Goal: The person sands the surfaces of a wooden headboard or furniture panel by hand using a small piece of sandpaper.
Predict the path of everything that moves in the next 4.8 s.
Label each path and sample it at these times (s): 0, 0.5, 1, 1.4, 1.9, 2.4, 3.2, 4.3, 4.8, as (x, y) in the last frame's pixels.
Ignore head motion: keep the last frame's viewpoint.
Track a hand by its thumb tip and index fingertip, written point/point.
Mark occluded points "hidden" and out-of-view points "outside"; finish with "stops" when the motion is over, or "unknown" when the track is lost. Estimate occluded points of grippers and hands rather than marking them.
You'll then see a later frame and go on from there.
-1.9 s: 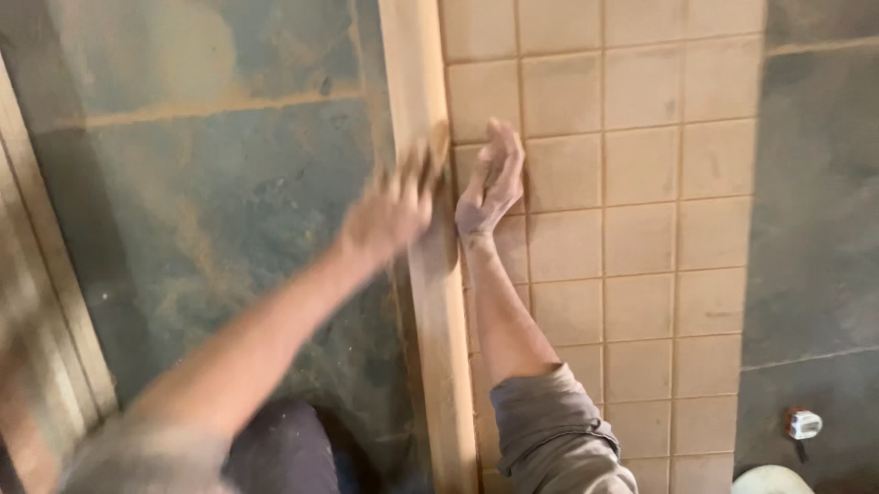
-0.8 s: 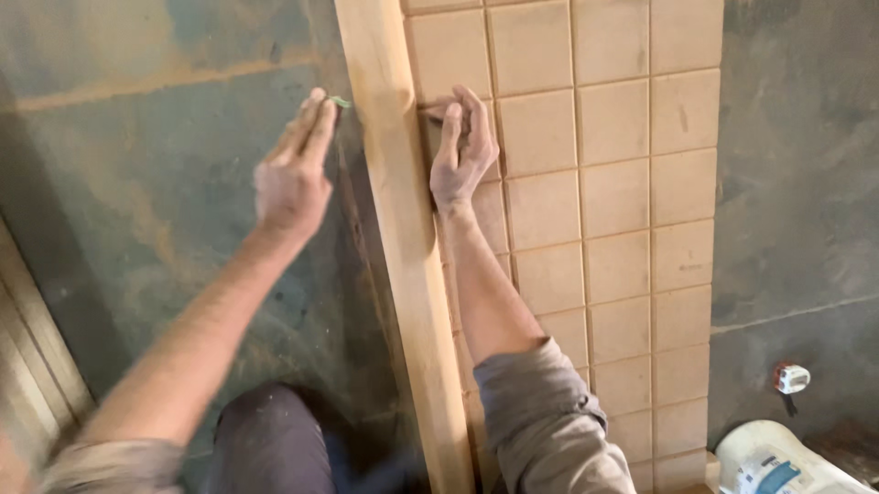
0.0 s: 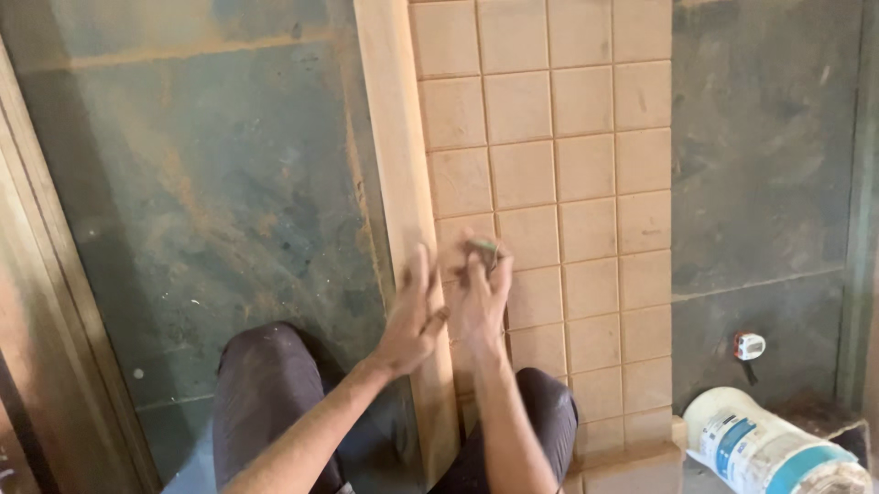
small folded piece of green-backed sandpaper: (482, 250) (422, 207) (410, 157) (411, 177) (394, 39) (396, 185) (384, 155) (378, 195) outside
left hand: (440, 296)/(417, 245) (399, 226)/(381, 199) (393, 221)/(378, 196) (395, 225)/(381, 198) (392, 222)/(377, 196) (390, 231)/(377, 205) (372, 246)/(356, 218) (369, 220)/(357, 199) (393, 218)/(378, 188)
right hand: (477, 254)/(476, 238) (419, 222)/(424, 197) (411, 190)/(416, 153) (416, 206)/(412, 169) (392, 75)/(395, 32) (397, 229)/(391, 186) (396, 185)/(383, 153) (398, 206)/(382, 173) outside

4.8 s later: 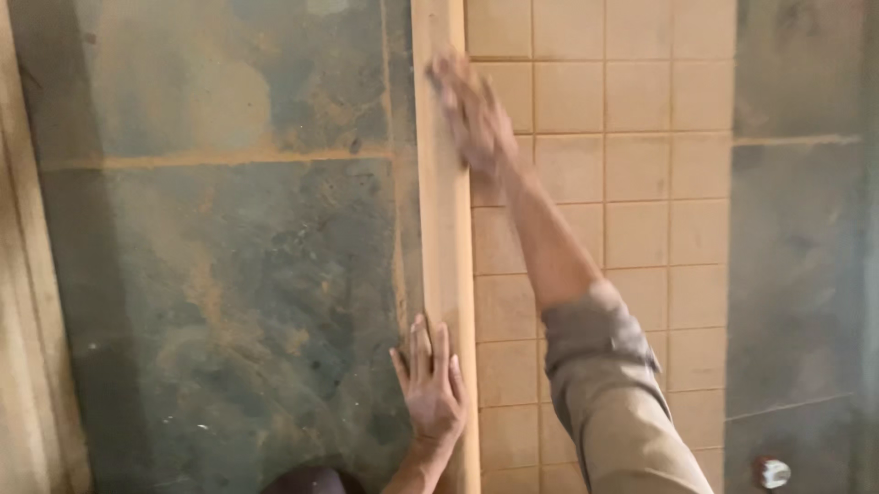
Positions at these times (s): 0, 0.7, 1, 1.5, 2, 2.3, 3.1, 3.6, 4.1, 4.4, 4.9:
small folded piece of green-backed sandpaper: (435, 74) (431, 122) (429, 5) (429, 99) (434, 238) (414, 92) (445, 119) (463, 201) (467, 239) (458, 194) (446, 243)
left hand: (449, 358)/(434, 323) (435, 267)/(407, 238) (443, 271)/(414, 242) (433, 282)/(409, 247) (437, 279)/(401, 243) (428, 283)/(398, 240) (440, 281)/(412, 240) (436, 281)/(409, 240) (434, 281)/(415, 241) (436, 282)/(413, 240) (442, 275)/(412, 244)
right hand: (444, 98)/(429, 65) (444, 149)/(428, 112) (431, 55)/(437, 18) (444, 136)/(429, 97) (442, 261)/(420, 224) (423, 115)/(405, 89) (446, 161)/(426, 121) (468, 221)/(469, 194) (452, 238)/(460, 234) (433, 196)/(448, 189) (427, 242)/(440, 239)

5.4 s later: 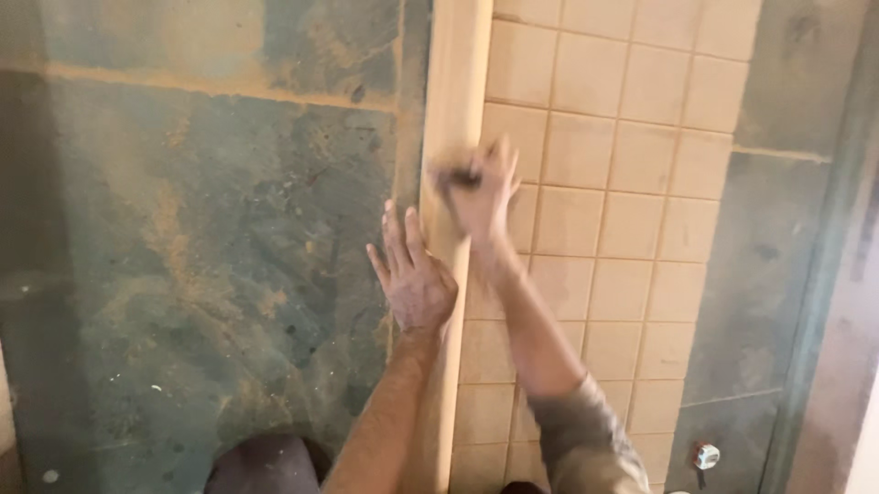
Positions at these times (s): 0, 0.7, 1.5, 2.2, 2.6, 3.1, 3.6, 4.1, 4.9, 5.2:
small folded piece of green-backed sandpaper: (461, 177) (461, 226) (465, 61) (462, 70) (470, 76) (458, 135) (475, 30) (471, 90) (483, 62) (470, 255)
left hand: (429, 257)/(409, 211) (477, 253)/(450, 212) (447, 70)/(468, 45) (445, 83)/(471, 55) (448, 77)/(481, 70) (444, 135)/(465, 107) (449, 49)/(478, 29) (452, 101)/(476, 90) (455, 83)/(489, 61) (449, 275)/(477, 249)
right hand: (431, 171)/(459, 168) (492, 293)/(501, 272) (488, 289)/(490, 275) (481, 294)/(483, 279) (483, 291)/(485, 276) (467, 155)/(488, 116) (491, 146)/(492, 115) (489, 149)/(487, 122) (498, 141)/(497, 116) (511, 158)/(499, 135)

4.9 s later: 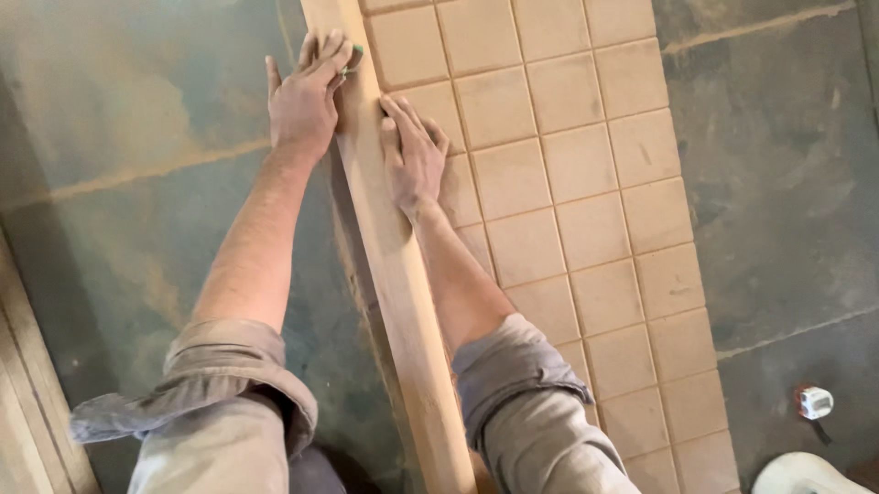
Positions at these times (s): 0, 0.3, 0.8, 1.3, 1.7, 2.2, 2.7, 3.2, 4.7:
small folded piece of green-backed sandpaper: (352, 59) (396, 238) (343, 89) (379, 212) (352, 39) (375, 54) (390, 169) outside (328, 83)
left hand: (335, 87)/(357, 56) (385, 263)/(398, 229) (342, 121)/(352, 89) (368, 276)/(401, 205) (365, 92)/(375, 35) (368, 103)/(390, 50) (365, 158)/(396, 145) outside (346, 122)/(321, 79)
right hand: (390, 124)/(389, 102) (400, 133)/(390, 117) (462, 264)/(460, 237) (457, 255)/(465, 216) (449, 248)/(465, 207) (455, 253)/(472, 208) (464, 250)/(481, 212) (469, 244)/(470, 208) (413, 129)/(425, 106)

